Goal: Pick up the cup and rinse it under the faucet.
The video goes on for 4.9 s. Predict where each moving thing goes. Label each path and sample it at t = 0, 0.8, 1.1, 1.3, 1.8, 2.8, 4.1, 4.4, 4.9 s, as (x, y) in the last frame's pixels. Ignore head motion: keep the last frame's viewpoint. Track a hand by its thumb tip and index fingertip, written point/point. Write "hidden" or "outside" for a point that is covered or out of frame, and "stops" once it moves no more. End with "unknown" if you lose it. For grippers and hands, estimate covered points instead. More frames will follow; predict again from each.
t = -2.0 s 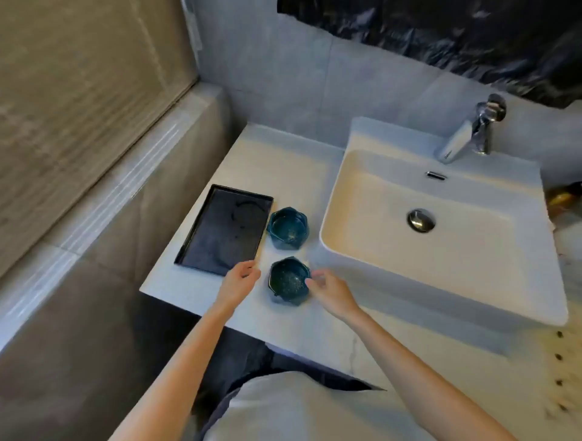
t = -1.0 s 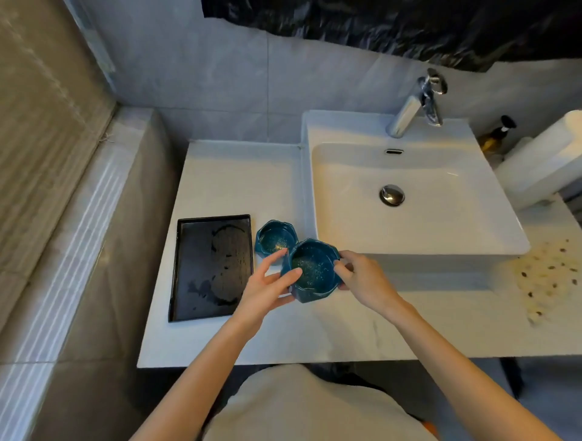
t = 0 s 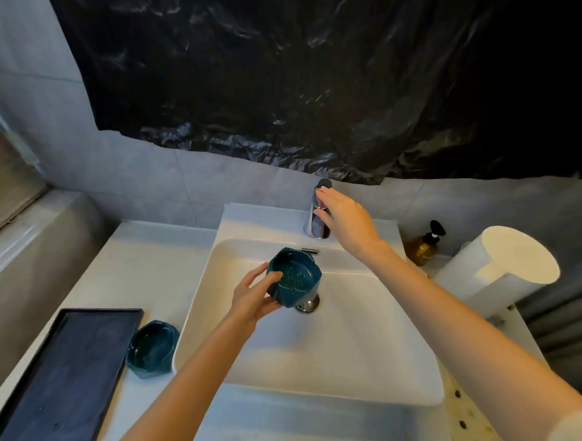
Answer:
teal faceted ceramic cup: (295, 276) (312, 260) (311, 266) (312, 275) (316, 274) (302, 272) stops
left hand: (281, 276)/(274, 265) (299, 254)/(292, 244) (297, 260)/(298, 254) (301, 265)/(303, 264) (304, 268)/(308, 260) (295, 265)/(291, 253) (301, 262)/(301, 256) (300, 262)/(301, 259) (300, 261)/(299, 255)
right hand: (315, 209)/(318, 191) (320, 208)/(317, 176) (348, 231)/(345, 228) (326, 255)/(316, 260) (331, 260)/(323, 258) (331, 262)/(324, 252) (298, 290)/(292, 261) (298, 296)/(291, 267) (300, 292)/(295, 272)

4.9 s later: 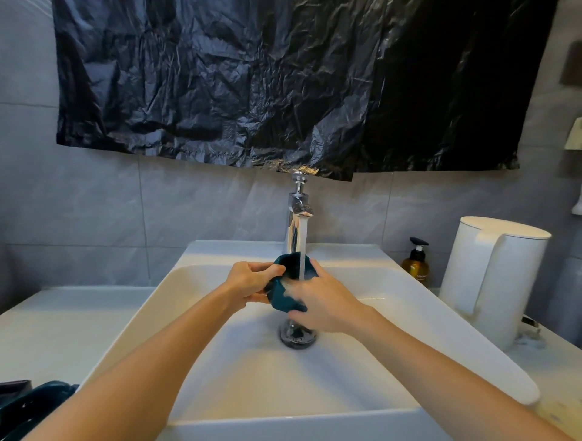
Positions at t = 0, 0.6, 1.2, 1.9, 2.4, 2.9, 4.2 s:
teal faceted ceramic cup: (289, 282) (288, 273) (290, 277) (294, 275) (284, 269) (294, 277) (274, 266)
left hand: (283, 268)/(281, 268) (278, 259)/(274, 255) (280, 262)/(279, 261) (282, 260)/(280, 259) (278, 257)/(269, 247) (287, 263)/(279, 253) (273, 262)/(265, 252)
right hand: (289, 307)/(279, 284) (293, 297)/(276, 287) (293, 304)/(272, 267) (289, 303)/(291, 277) (309, 270)/(298, 271) (313, 267)/(310, 274) (297, 268)/(297, 254)

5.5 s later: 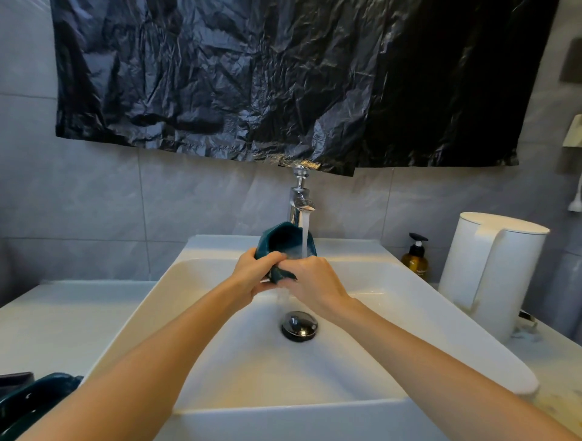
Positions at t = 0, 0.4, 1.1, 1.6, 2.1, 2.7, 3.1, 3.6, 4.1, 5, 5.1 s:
teal faceted ceramic cup: (285, 252) (279, 266) (276, 265) (284, 261) (275, 270) (285, 272) (280, 271) (288, 278) (291, 270) (285, 285) (286, 284)
left hand: (287, 256)/(277, 252) (272, 256)/(269, 258) (272, 262)/(260, 245) (273, 260)/(269, 255) (272, 252)/(264, 258) (288, 250)/(276, 257) (284, 249)/(269, 256) (292, 259)/(278, 263) (288, 266)/(282, 262) (281, 270)/(274, 269) (282, 270)/(275, 268)
right hand: (278, 274)/(275, 267) (292, 289)/(289, 290) (285, 290)/(288, 283) (279, 291)/(281, 281) (302, 268)/(293, 256) (302, 259)/(306, 276) (299, 255)/(305, 277) (301, 264)/(307, 275) (312, 271)/(308, 265) (296, 268)/(297, 279) (298, 266)/(300, 277)

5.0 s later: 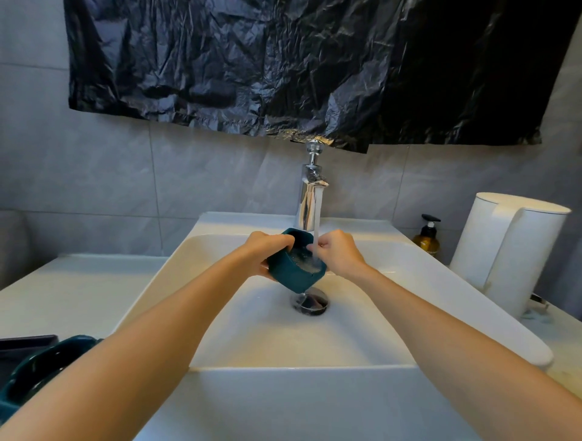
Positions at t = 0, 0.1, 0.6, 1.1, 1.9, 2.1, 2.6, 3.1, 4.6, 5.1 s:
teal faceted ceramic cup: (296, 261) (298, 260) (297, 266) (300, 259) (299, 268) (300, 270) (296, 257) (299, 261) (319, 249) (321, 259)
left hand: (293, 246)/(286, 245) (294, 245)/(287, 244) (298, 245)/(289, 245) (295, 256)/(290, 247) (290, 257)/(289, 255) (291, 258)/(291, 258) (296, 248)/(289, 246) (287, 255)/(295, 244) (304, 238)/(303, 246) (304, 251)/(309, 246)
right hand: (307, 245)/(308, 255) (310, 243)/(311, 254) (307, 253)/(304, 254) (314, 264)/(317, 261) (310, 247)/(314, 257) (307, 247)/(307, 261) (317, 257)/(312, 239) (316, 254)/(314, 254) (340, 231)/(341, 221) (338, 244)/(336, 248)

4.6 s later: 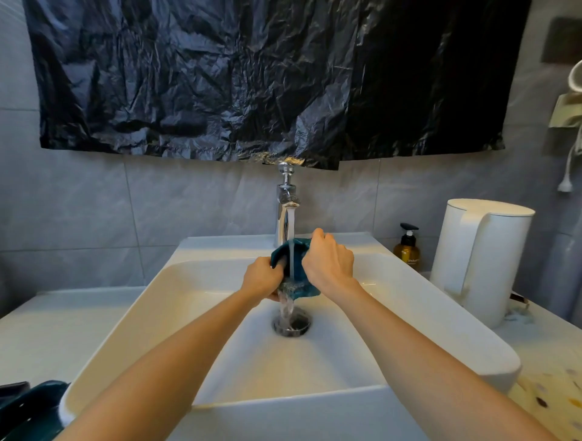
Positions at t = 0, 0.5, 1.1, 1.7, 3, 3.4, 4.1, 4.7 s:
teal faceted ceramic cup: (296, 268) (299, 279) (306, 275) (286, 268) (300, 269) (299, 264) (300, 264) (281, 261)
left hand: (281, 259)/(282, 266) (282, 272)/(288, 266) (282, 275)/(291, 263) (262, 260)/(275, 248) (306, 243)/(307, 248) (295, 232)/(295, 241) (299, 235)/(299, 245) (276, 230)/(286, 236)
right hand: (316, 249)/(316, 239) (314, 262)/(313, 267) (320, 259)/(318, 265) (283, 255)/(278, 257) (297, 235)/(284, 262) (293, 232)/(284, 245) (299, 236)/(286, 253) (273, 229)/(276, 224)

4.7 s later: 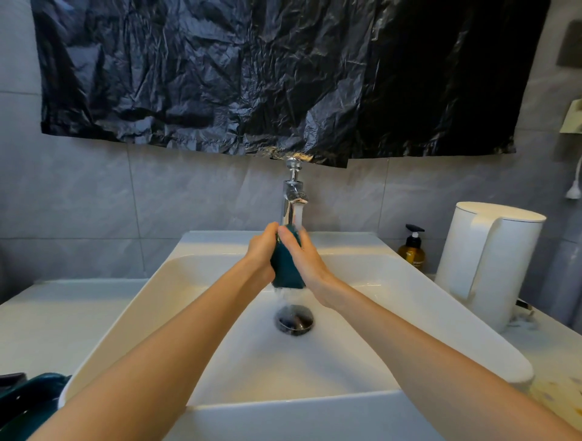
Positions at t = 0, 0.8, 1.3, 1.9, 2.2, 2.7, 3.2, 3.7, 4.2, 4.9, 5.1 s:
teal faceted ceramic cup: (287, 258) (305, 264) (304, 265) (301, 261) (297, 261) (296, 255) (295, 255) (290, 253) (285, 256) (292, 258) (297, 259)
left hand: (282, 227)/(293, 232) (308, 234)/(310, 240) (305, 232)/(306, 244) (303, 225)/(308, 238) (287, 236)/(295, 239) (296, 220)/(306, 234) (294, 218)/(303, 233) (286, 223)/(296, 234) (280, 218)/(292, 230) (287, 223)/(300, 234) (293, 223)/(301, 242)
right hand: (281, 225)/(283, 220) (303, 229)/(289, 254) (296, 237)/(289, 251) (295, 231)/(288, 245) (293, 227)/(287, 227) (295, 217)/(277, 239) (290, 221)/(279, 234) (284, 222)/(279, 220) (278, 231)/(273, 217) (294, 226)/(285, 227) (287, 225)/(278, 243)

